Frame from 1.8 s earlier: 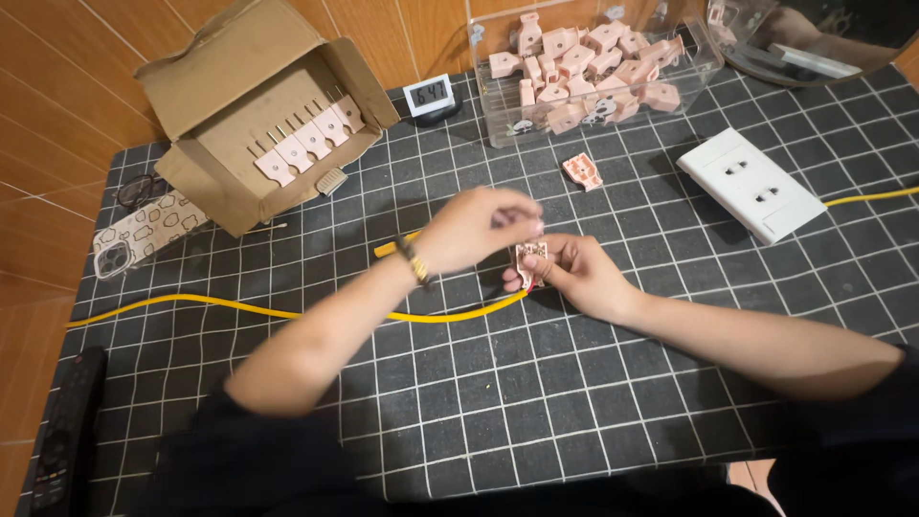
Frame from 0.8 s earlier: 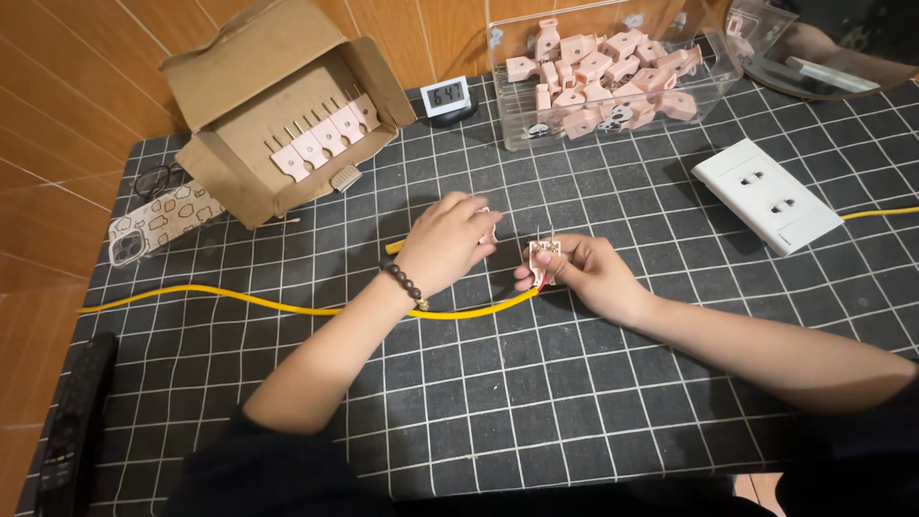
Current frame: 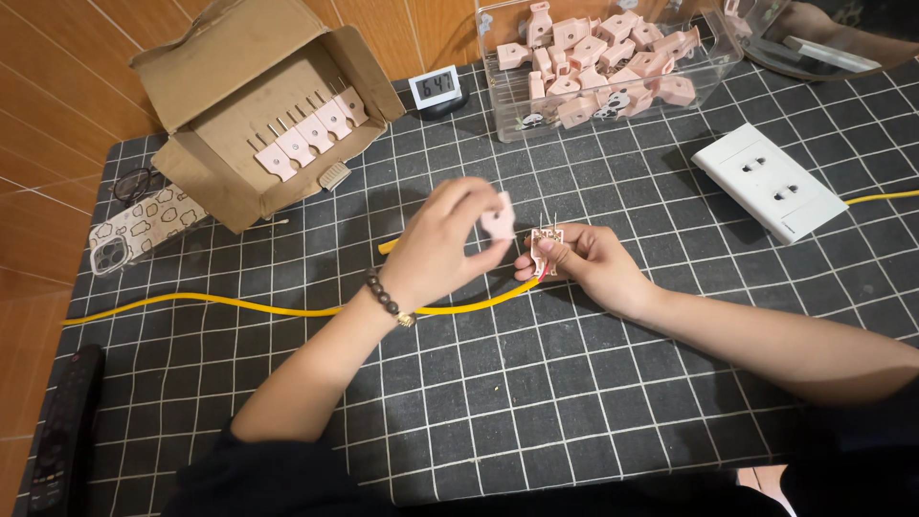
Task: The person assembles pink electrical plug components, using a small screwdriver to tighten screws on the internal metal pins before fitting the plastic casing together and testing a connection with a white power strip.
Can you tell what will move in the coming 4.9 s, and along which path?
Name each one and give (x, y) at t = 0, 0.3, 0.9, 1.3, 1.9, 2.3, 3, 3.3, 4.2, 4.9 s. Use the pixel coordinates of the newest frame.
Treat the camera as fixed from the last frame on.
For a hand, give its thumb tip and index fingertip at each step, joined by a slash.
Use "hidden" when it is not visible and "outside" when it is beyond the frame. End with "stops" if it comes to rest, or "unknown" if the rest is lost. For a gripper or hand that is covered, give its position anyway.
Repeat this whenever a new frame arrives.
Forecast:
pink plug body with metal pins: (546, 250) (552, 250) (547, 254) (551, 263) (536, 379) (537, 304) (547, 246) (538, 250) (537, 254) (559, 226)
pink plug cover half: (498, 218) (540, 246) (544, 248) (547, 260) (536, 379) (537, 302) (547, 245) (538, 249) (537, 253) (559, 225)
small yellow screwdriver: (389, 246) (389, 246) (389, 246) (389, 246) (389, 246) (389, 246) (389, 246) (389, 246) (389, 246) (410, 240)
yellow plug cable: (287, 312) (289, 312) (290, 311) (287, 311) (286, 308) (288, 311) (292, 307) (294, 307) (292, 307) (269, 300)
left hand: (502, 241)/(500, 214) (540, 270)/(549, 238) (539, 269)/(550, 244) (547, 276)/(548, 254) (505, 258)/(530, 242) (498, 259)/(508, 255) (537, 258)/(521, 254) (539, 264)/(527, 218) (534, 265)/(537, 231) (411, 248)/(422, 233)
right hand: (537, 240)/(519, 244) (537, 244)/(525, 241) (552, 257)/(525, 238) (533, 279)/(524, 260) (542, 368)/(510, 364) (529, 321)/(514, 301) (526, 262)/(521, 234) (526, 275)/(517, 238) (528, 276)/(515, 251) (545, 238)/(530, 216)

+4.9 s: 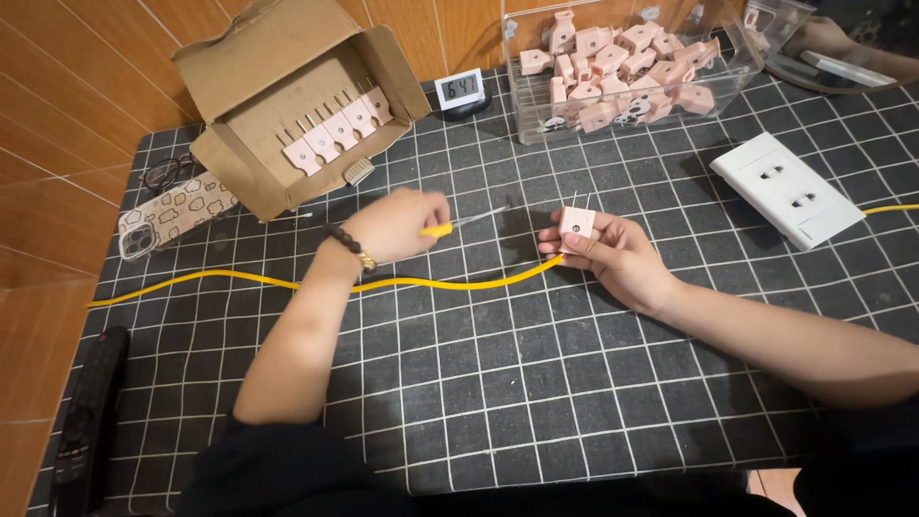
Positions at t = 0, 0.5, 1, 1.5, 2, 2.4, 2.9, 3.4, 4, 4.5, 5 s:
small yellow screwdriver: (438, 230) (520, 236) (494, 226) (511, 238) (540, 254) (533, 261) (525, 270) (534, 250) (530, 250) stops
yellow plug cable: (294, 286) (314, 289) stops
left hand: (430, 243)/(441, 229) (526, 249)/(528, 229) (516, 234)/(502, 217) (522, 234)/(519, 232) (537, 275)/(527, 256) (551, 273)/(543, 250) (541, 262)/(534, 266) (537, 260)/(538, 256) (541, 260)/(557, 255) (524, 250)/(509, 228) (541, 266)/(546, 264)
right hand: (563, 236)/(548, 215) (557, 245)/(545, 223) (554, 245)/(544, 223) (554, 245)/(544, 225) (550, 247)/(543, 225) stops

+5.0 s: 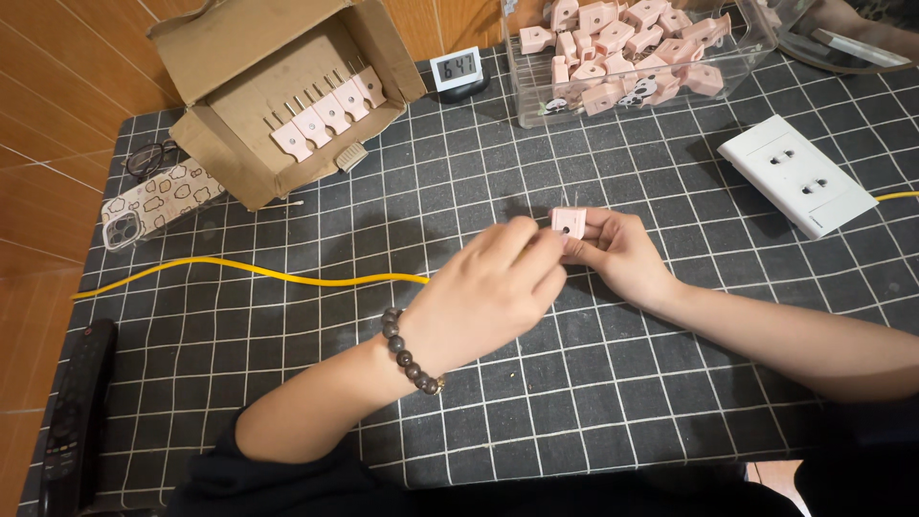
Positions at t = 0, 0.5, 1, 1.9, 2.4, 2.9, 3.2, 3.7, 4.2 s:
pink plug body with metal pins: (569, 224) (569, 222) (570, 222) (567, 215) (576, 227) (549, 236) (525, 211) (524, 219) (538, 224)
pink plug cover half: (569, 223) (569, 221) (570, 221) (567, 213) (576, 224) (550, 236) (527, 211) (525, 219) (540, 224)
small yellow screwdriver: (530, 243) (528, 242) (526, 241) (386, 188) (402, 184) stops
white power strip: (797, 174) (797, 174) (797, 174) (797, 174) (797, 174) (797, 174) (790, 171) (563, 227) (569, 240)
yellow plug cable: (307, 281) (310, 280) (308, 281) (303, 278) (312, 248) (300, 312) (273, 249) (279, 261) (304, 297)
left hand: (545, 259)/(550, 256) (548, 255)/(541, 211) (538, 251)/(509, 229) (474, 189)/(480, 157) (567, 254)/(557, 190) (543, 245)/(549, 206) (510, 205)/(521, 188) (526, 216)/(516, 190) (547, 237)/(546, 206)
right hand: (550, 241)/(545, 219) (554, 235)/(548, 216) (554, 235)/(547, 214) (576, 206)/(544, 196) (588, 209)/(565, 210) (606, 221)/(622, 154) (766, 204)/(839, 176) (575, 262)/(563, 192) (565, 278)/(548, 197)

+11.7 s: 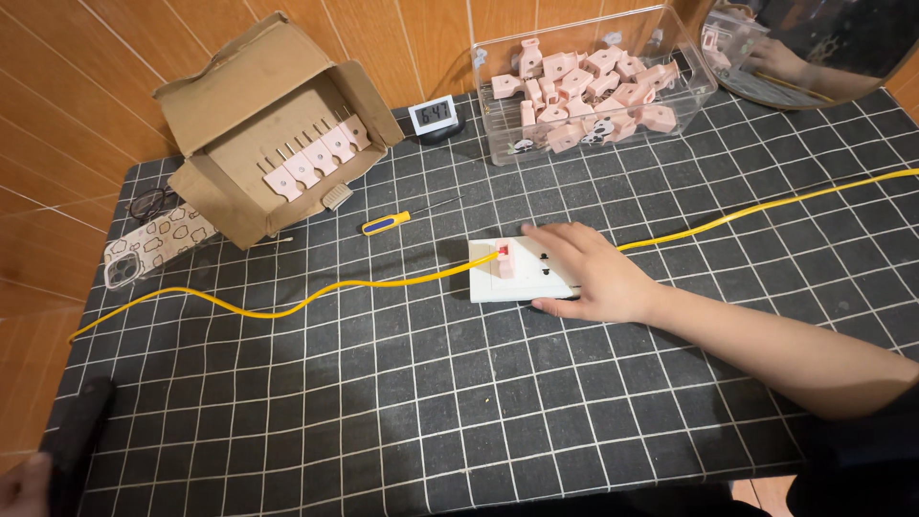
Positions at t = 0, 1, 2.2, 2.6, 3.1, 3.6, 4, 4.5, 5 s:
right hand: (535, 305)/(526, 233) (536, 306)/(525, 232) (538, 305)/(523, 229) (542, 305)/(528, 224) (535, 305)/(520, 234) (537, 306)/(521, 231) (541, 306)/(532, 215) (540, 304)/(531, 215) (534, 304)/(525, 219)

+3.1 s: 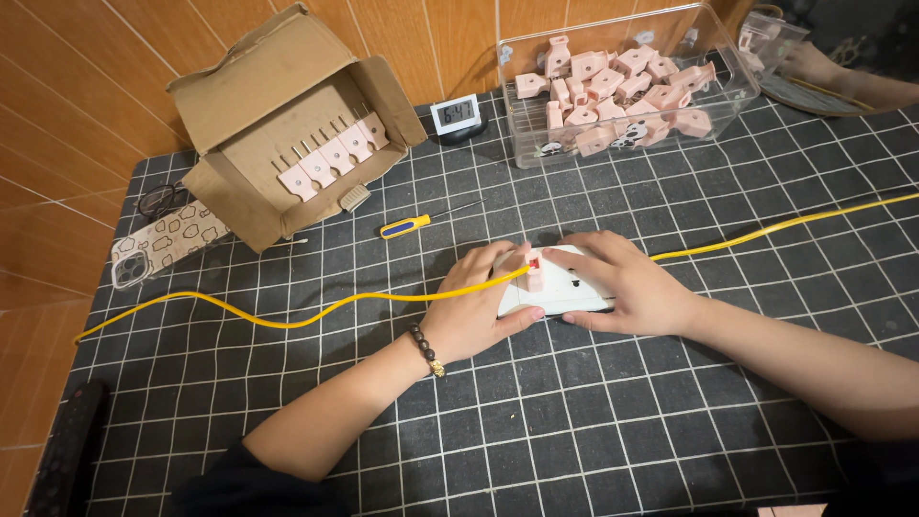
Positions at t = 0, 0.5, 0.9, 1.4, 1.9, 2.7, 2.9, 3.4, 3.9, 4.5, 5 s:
pink plug body with metal pins: (534, 271) (534, 271) (534, 271) (534, 271) (534, 271) (534, 271) (534, 271) (534, 271) (534, 271) (574, 234) (584, 268)
pink plug cover half: (534, 274) (534, 274) (534, 274) (534, 274) (534, 274) (534, 274) (534, 274) (534, 274) (534, 274) (576, 234) (584, 268)
yellow plug cable: (304, 323) (304, 323) (304, 323) (304, 323) (304, 323) (304, 323) (304, 323) (304, 323) (304, 323) (314, 310) (329, 337)
left hand: (538, 311)/(527, 234) (538, 311)/(528, 238) (539, 309)/(526, 228) (538, 309)/(529, 233) (537, 312)/(524, 237) (538, 311)/(526, 234) (536, 312)/(528, 244) (535, 314)/(527, 241) (538, 312)/(530, 248) (538, 311)/(524, 256) (537, 316)/(529, 249)
right hand: (563, 318)/(549, 244) (564, 318)/(549, 240) (568, 318)/(562, 223) (567, 317)/(561, 224) (562, 316)/(555, 227) (563, 316)/(546, 250) (564, 315)/(547, 245) (564, 315)/(548, 243) (564, 321)/(549, 258) (550, 259)/(541, 229) (567, 287)/(559, 259)

